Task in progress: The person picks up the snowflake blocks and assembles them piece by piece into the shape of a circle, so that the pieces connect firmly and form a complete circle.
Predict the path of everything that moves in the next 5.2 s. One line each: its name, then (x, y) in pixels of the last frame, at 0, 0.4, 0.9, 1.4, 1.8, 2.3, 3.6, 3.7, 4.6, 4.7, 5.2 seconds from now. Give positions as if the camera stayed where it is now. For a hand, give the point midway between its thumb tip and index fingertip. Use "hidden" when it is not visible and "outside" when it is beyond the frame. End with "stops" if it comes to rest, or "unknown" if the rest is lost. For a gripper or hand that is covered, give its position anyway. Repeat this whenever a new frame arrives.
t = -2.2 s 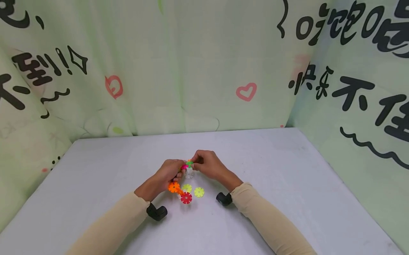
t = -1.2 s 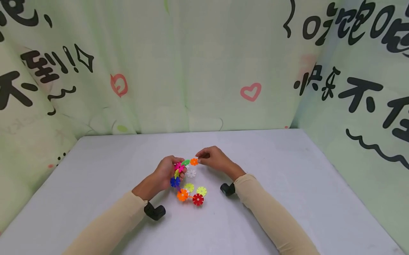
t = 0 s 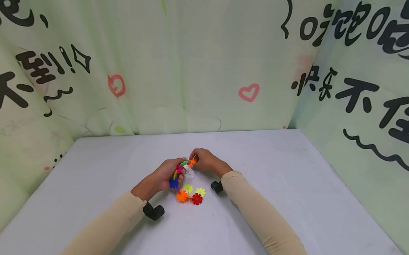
multicolored snowflake block chain: (174, 183) (176, 182) (176, 182) (177, 182) (176, 182) (177, 183) (165, 185) (164, 185) (164, 190) (165, 189) (167, 190)
orange snowflake block: (192, 163) (195, 162) (195, 156) (192, 159) (191, 159) (191, 161) (180, 161) (179, 161) (178, 166) (180, 166) (182, 166)
white snowflake block: (190, 174) (190, 174) (190, 174) (190, 174) (190, 174) (190, 174) (190, 174) (190, 174) (192, 169) (192, 169) (195, 163)
left hand: (193, 160) (197, 159) (195, 159) (195, 159) (194, 160) (195, 161) (185, 157) (184, 158) (183, 162) (185, 162) (188, 163)
right hand: (197, 163) (201, 158) (201, 152) (199, 155) (199, 156) (199, 158) (197, 168) (196, 169) (197, 167) (198, 166) (200, 161)

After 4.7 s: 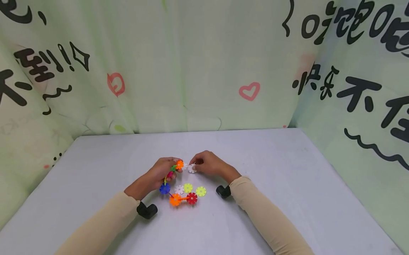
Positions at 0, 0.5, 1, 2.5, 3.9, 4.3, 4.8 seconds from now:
multicolored snowflake block chain: (165, 188) (167, 189) (169, 188) (169, 190) (174, 205) stops
orange snowflake block: (180, 165) (182, 165) (183, 165) (182, 165) (175, 176) (175, 178) (177, 179)
white snowflake block: (192, 169) (195, 162) (193, 160) (188, 163) (184, 167) stops
left hand: (185, 161) (188, 162) (188, 162) (189, 160) (189, 167) stops
right hand: (198, 166) (199, 161) (199, 159) (195, 165) (207, 188) (207, 188) (205, 180)

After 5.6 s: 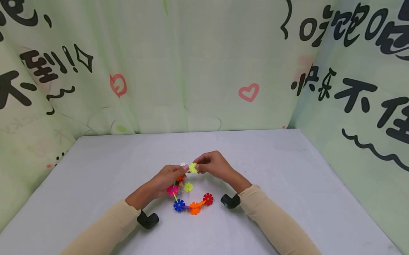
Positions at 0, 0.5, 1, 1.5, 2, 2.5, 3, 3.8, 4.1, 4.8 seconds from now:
orange snowflake block: (180, 178) (179, 177) (180, 176) (180, 175) (174, 174) (167, 178) (168, 179) (175, 183) stops
yellow snowflake block: (193, 168) (190, 168) (191, 167) (192, 166) (182, 164) (175, 166) (175, 169) (184, 172) stops
yellow snowflake block: (189, 187) (189, 187) (189, 187) (189, 187) (189, 187) (188, 187) (188, 183) (195, 168) (196, 165) (191, 168)
left hand: (194, 170) (192, 170) (192, 168) (195, 166) (187, 162) (181, 162) (182, 163) (192, 166) stops
right hand: (200, 164) (197, 165) (197, 164) (199, 164) (197, 176) (193, 181) (194, 183) (200, 166) stops

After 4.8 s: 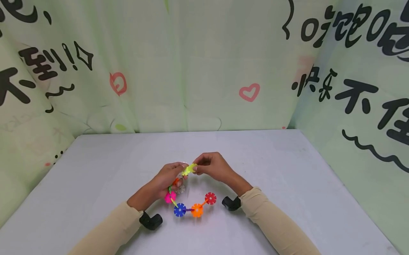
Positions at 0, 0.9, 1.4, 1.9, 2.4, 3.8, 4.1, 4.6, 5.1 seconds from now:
multicolored snowflake block chain: (180, 210) (183, 206) (184, 206) (175, 206) (175, 207) (181, 205) (182, 205) (185, 205) (188, 205)
orange snowflake block: (177, 183) (178, 181) (178, 180) (169, 178) (163, 180) (161, 185) (163, 184) (166, 183) (170, 183)
yellow snowflake block: (186, 171) (184, 170) (185, 169) (176, 167) (171, 168) (168, 171) (169, 171) (173, 171) (178, 170)
yellow snowflake block: (191, 168) (189, 166) (190, 166) (183, 165) (179, 166) (174, 167) (175, 167) (179, 166) (184, 165)
white snowflake block: (184, 165) (184, 165) (184, 165) (184, 165) (184, 165) (185, 165) (189, 160) stops
left hand: (193, 165) (192, 162) (193, 162) (183, 161) (179, 162) (182, 163) (184, 163) (187, 162) (192, 163)
right hand: (200, 166) (198, 167) (199, 167) (197, 168) (192, 162) (191, 165) (194, 161) (199, 156) (198, 157)

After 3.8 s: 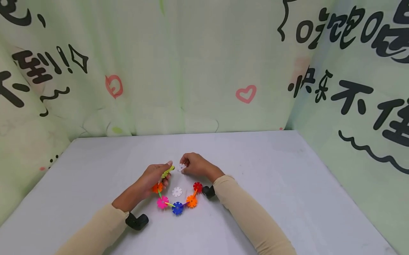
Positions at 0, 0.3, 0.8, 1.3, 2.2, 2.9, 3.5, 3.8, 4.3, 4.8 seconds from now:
multicolored snowflake block chain: (178, 208) (179, 208) (181, 208) (185, 208) (187, 206) (188, 206) (184, 205) (179, 204) (176, 206) (175, 207)
orange snowflake block: (158, 188) (160, 187) (162, 186) (166, 186) (167, 185) (168, 186) (164, 185) (158, 185) (154, 187) (154, 189)
yellow snowflake block: (165, 174) (166, 174) (169, 174) (175, 173) (174, 173) (175, 173) (169, 173) (165, 172) (160, 174) (160, 176)
yellow snowflake block: (171, 169) (172, 169) (175, 169) (180, 168) (180, 168) (176, 168) (173, 168) (168, 169) (163, 171) (163, 172)
white snowflake block: (182, 167) (186, 162) (191, 162) (188, 163) (186, 163) (185, 164) (181, 163) (176, 162) (172, 164) (171, 166)
left hand: (179, 166) (181, 166) (184, 165) (189, 165) (189, 164) (189, 164) (185, 162) (180, 163) (175, 163) (175, 166)
right hand: (188, 167) (191, 163) (196, 158) (195, 160) (194, 160) (193, 160) (194, 171) (190, 176) (184, 183) (182, 190)

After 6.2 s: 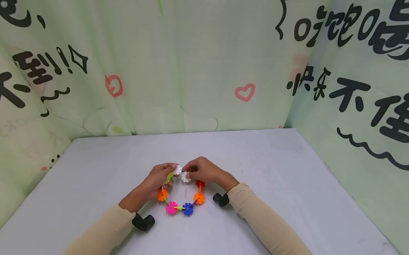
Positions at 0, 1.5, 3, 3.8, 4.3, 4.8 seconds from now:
multicolored snowflake block chain: (187, 209) (194, 207) (199, 178) (201, 174) (201, 180) (201, 184)
orange snowflake block: (162, 195) (168, 196) (172, 180) (175, 179) (174, 182) (174, 185)
yellow snowflake block: (167, 180) (172, 180) (169, 166) (173, 166) hidden hidden
yellow snowflake block: (171, 175) (174, 175) (169, 161) (174, 160) hidden hidden
white snowflake block: (178, 170) (179, 171) (171, 153) (178, 153) (181, 156) (183, 159)
white snowflake block: (185, 176) (184, 168) (177, 150) (184, 151) (186, 156) (187, 159)
left hand: (184, 165) (185, 166) (176, 149) (183, 149) (186, 152) (188, 156)
right hand: (191, 174) (193, 169) (202, 151) unknown

